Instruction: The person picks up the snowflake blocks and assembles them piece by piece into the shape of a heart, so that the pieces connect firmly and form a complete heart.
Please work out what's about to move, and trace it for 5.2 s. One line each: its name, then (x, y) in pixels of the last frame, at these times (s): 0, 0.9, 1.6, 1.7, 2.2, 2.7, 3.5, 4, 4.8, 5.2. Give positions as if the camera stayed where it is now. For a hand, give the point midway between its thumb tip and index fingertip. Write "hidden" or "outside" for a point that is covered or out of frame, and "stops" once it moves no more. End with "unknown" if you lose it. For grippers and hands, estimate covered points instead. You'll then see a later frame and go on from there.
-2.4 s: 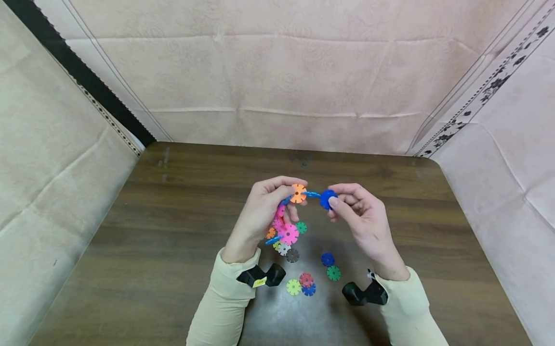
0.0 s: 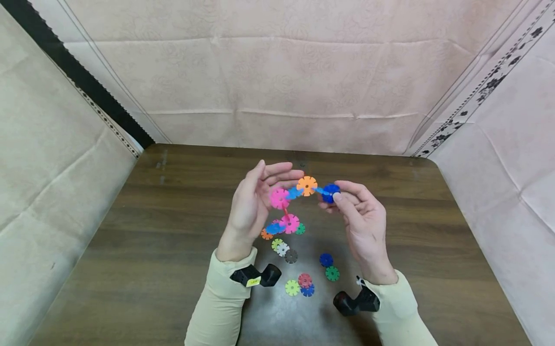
snowflake block chain: (293, 202) (302, 161) (292, 158) (282, 154) (274, 152) (275, 156) (265, 158) (268, 164) (275, 165) (278, 168)
dark blue snowflake block: (330, 194) (322, 193) (305, 195) (300, 189) (295, 183) (299, 187) (294, 184) (300, 186) (306, 189) (310, 189)
green snowflake block: (301, 229) (301, 229) (301, 229) (301, 229) (301, 229) (299, 234) (313, 199) (309, 202) (312, 203) (319, 203)
left hand: (276, 165) (308, 180) (300, 176) (297, 173) (288, 170) (292, 174) (286, 172) (290, 176) (295, 178) (301, 180)
right hand: (334, 189) (324, 197) (309, 200) (312, 201) (314, 254) (298, 237) (309, 204) (307, 207) (308, 205) (312, 205)

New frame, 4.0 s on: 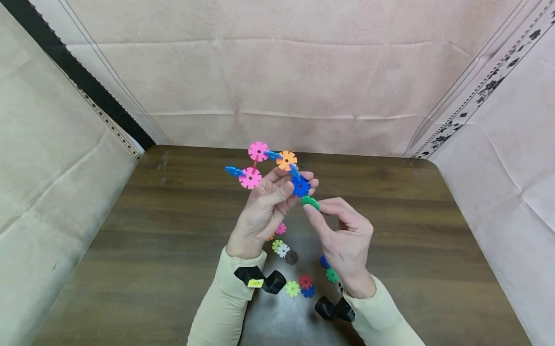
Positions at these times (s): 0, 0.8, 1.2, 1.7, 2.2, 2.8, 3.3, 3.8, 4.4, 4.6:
snowflake block chain: (269, 165) (275, 166) (279, 168) (280, 168) (279, 164) (273, 160) (270, 162) stops
dark blue snowflake block: (301, 186) (307, 189) (311, 190) (312, 187) (305, 185) (298, 180) stops
green snowflake block: (310, 202) (314, 202) (321, 203) (320, 200) (311, 199) (303, 194) stops
brown snowflake block: (291, 258) (291, 258) (291, 258) (291, 258) (291, 258) (294, 253) (295, 251) (315, 206) (309, 205) (311, 205)
left hand: (291, 177) (296, 179) (302, 181) (303, 179) (297, 175) (291, 169) stops
right hand: (308, 208) (308, 206) (313, 206) (315, 205) (311, 205) (289, 249) (291, 250) (314, 204) stops

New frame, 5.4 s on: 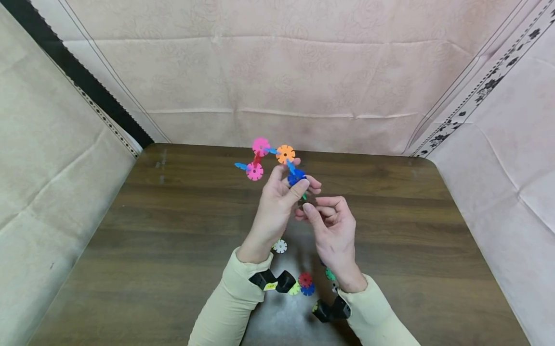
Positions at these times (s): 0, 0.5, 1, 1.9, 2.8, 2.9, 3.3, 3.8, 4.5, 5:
snowflake block chain: (275, 161) (292, 157) (296, 152) (292, 146) (275, 153) (273, 153) (271, 160) (269, 160) (275, 163) (288, 158)
dark blue snowflake block: (297, 179) (308, 180) (313, 173) (302, 171) (294, 169) (292, 169) (293, 172) (293, 173) (298, 176) (305, 175)
green snowflake block: (304, 196) (309, 189) (313, 183) (303, 181) hidden hidden hidden (300, 178) (310, 187) (315, 188)
brown snowflake block: (310, 202) (314, 202) (317, 199) (302, 197) (301, 194) (301, 194) (306, 193) (307, 193) (314, 199) (318, 200)
dark blue snowflake block: (325, 260) (325, 260) (325, 260) hidden (311, 237) (314, 222) (317, 207) (317, 207) (319, 209) (319, 211)
left hand: (301, 169) (314, 174) (318, 184) (304, 177) (302, 176) (301, 175) (303, 179) (305, 180) (312, 187) (316, 184)
right hand: (309, 204) (314, 204) (316, 200) (317, 255) (313, 235) (315, 221) (316, 212) stops

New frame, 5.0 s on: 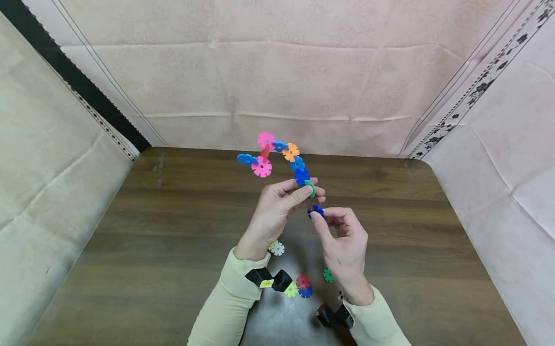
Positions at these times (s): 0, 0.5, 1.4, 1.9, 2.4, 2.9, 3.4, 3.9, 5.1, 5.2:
snowflake block chain: (284, 161) (314, 161) (293, 165) (268, 186) (267, 187) (270, 188) (270, 190) (278, 193) (283, 193) (282, 193)
dark blue snowflake block: (302, 177) (312, 173) (294, 185) (269, 202) (268, 202) (271, 203) (270, 206) (275, 210) stops
green snowflake block: (311, 189) (315, 186) (295, 199) (276, 215) (275, 214) (276, 214) (274, 218) (278, 222) stops
brown snowflake block: (314, 202) (319, 200) (301, 210) (286, 223) (285, 222) (284, 222) (281, 225) stops
dark blue snowflake block: (316, 212) (319, 211) (304, 223) (292, 235) (289, 233) (288, 232) (283, 235) (283, 240) stops
green snowflake block: (328, 275) (328, 275) (328, 275) (328, 275) (328, 275) (327, 268) (330, 234) (334, 174) (327, 171) (326, 171)
left hand: (312, 185) (292, 169) (289, 166) (275, 169) (277, 171) (280, 173) (282, 176) (294, 184) (298, 188) (298, 189)
right hand: (316, 214) (320, 211) (305, 219) (291, 229) (305, 249) (325, 274) (319, 251) (339, 171) (333, 167) (332, 167)

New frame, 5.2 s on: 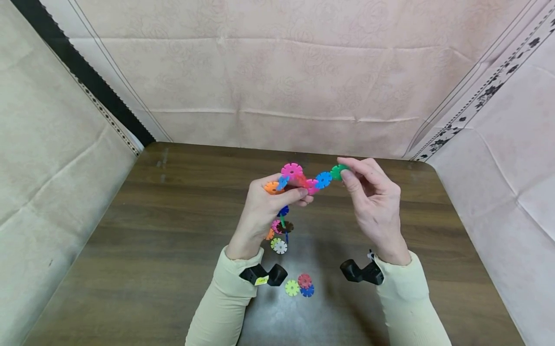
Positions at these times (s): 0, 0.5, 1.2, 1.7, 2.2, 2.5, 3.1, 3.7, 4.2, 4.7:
snowflake block chain: (288, 192) (288, 191) (288, 192) (278, 189) (277, 188) (278, 189) (275, 189) (278, 192) (285, 201) (291, 217)
dark blue snowflake block: (283, 210) (282, 210) (284, 211) (275, 205) (275, 204) (276, 205) (272, 206) (274, 210) (280, 221) (295, 242)
green snowflake block: (283, 222) (283, 223) (286, 222) (280, 217) (279, 217) (281, 218) (278, 218) (281, 224) (285, 235) (303, 257)
brown snowflake block: (286, 227) (288, 230) (291, 230) (287, 226) (287, 225) (289, 226) (286, 229) (288, 234) (289, 248) (311, 269)
dark blue snowflake block: (287, 238) (288, 241) (293, 241) (291, 237) (291, 237) (293, 237) (291, 238) (294, 245) (293, 260) (317, 279)
green snowflake block: (338, 172) (333, 173) (332, 175) (316, 154) (313, 150) (314, 151) (310, 151) (310, 153) (320, 158) (315, 171)
white snowflake block: (281, 247) (281, 247) (281, 247) (281, 247) (281, 247) (282, 247) (300, 219) (331, 171) (338, 166) (335, 172)
left hand: (304, 188) (304, 187) (304, 188) (288, 175) (285, 168) (285, 168) (280, 166) (280, 165) (291, 168) (299, 176)
right hand: (339, 168) (334, 168) (331, 170) (313, 188) (280, 240) (280, 238) (284, 235) (331, 171) (334, 167) (331, 172)

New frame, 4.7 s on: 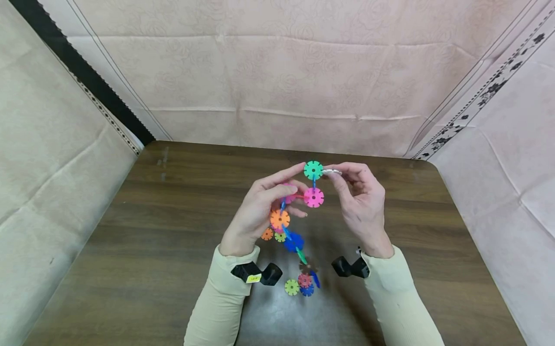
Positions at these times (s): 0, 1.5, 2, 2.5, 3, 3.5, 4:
snowflake block chain: (290, 217) (284, 230) (289, 228) (284, 223) stops
dark blue snowflake block: (294, 242) (287, 255) (296, 252) (294, 247) (294, 245) (294, 243) (292, 238)
green snowflake block: (302, 257) (293, 268) (304, 264) (303, 259) (302, 254) (302, 252) (300, 247)
brown snowflake block: (310, 269) (302, 279) (312, 275) (314, 267) (312, 263) (312, 259) (310, 251)
dark blue snowflake block: (316, 280) (308, 291) (320, 287) (323, 279) (321, 273) (320, 267) (317, 259)
green snowflake block: (313, 170) (306, 184) (308, 179) (290, 170) stops
white snowflake block: (332, 172) (318, 184) (325, 177) (303, 165) (305, 165) (305, 170) (305, 171)
left hand: (298, 175) (302, 194) (303, 187) (287, 177) stops
right hand: (331, 171) (320, 184) (320, 179) (286, 225) (281, 225) (285, 229) (294, 211)

